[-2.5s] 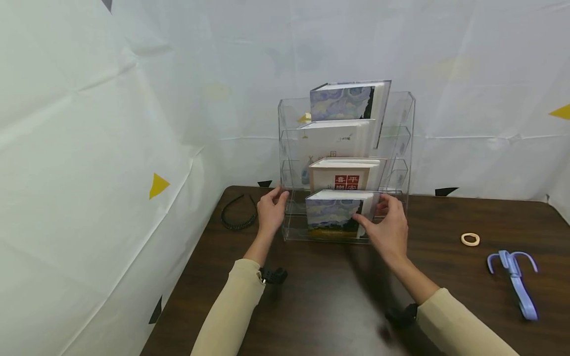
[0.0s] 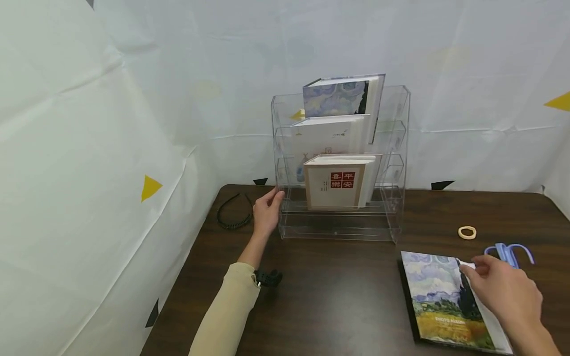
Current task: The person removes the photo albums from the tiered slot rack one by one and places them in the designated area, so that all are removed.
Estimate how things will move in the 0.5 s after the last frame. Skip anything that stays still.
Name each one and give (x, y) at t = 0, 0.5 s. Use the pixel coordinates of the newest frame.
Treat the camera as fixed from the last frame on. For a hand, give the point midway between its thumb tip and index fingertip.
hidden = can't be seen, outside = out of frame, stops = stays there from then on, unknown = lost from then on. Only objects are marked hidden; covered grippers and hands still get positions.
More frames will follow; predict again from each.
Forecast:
right hand: (459, 262) (383, 187)

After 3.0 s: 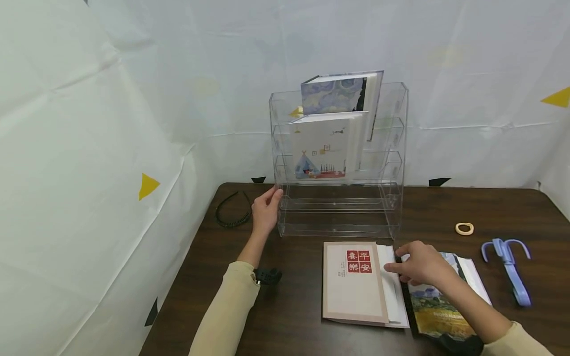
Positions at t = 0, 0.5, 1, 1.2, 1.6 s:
left hand: (282, 187) (282, 187) (281, 187) (280, 184) (290, 146)
right hand: (389, 257) (393, 225) (390, 186) stops

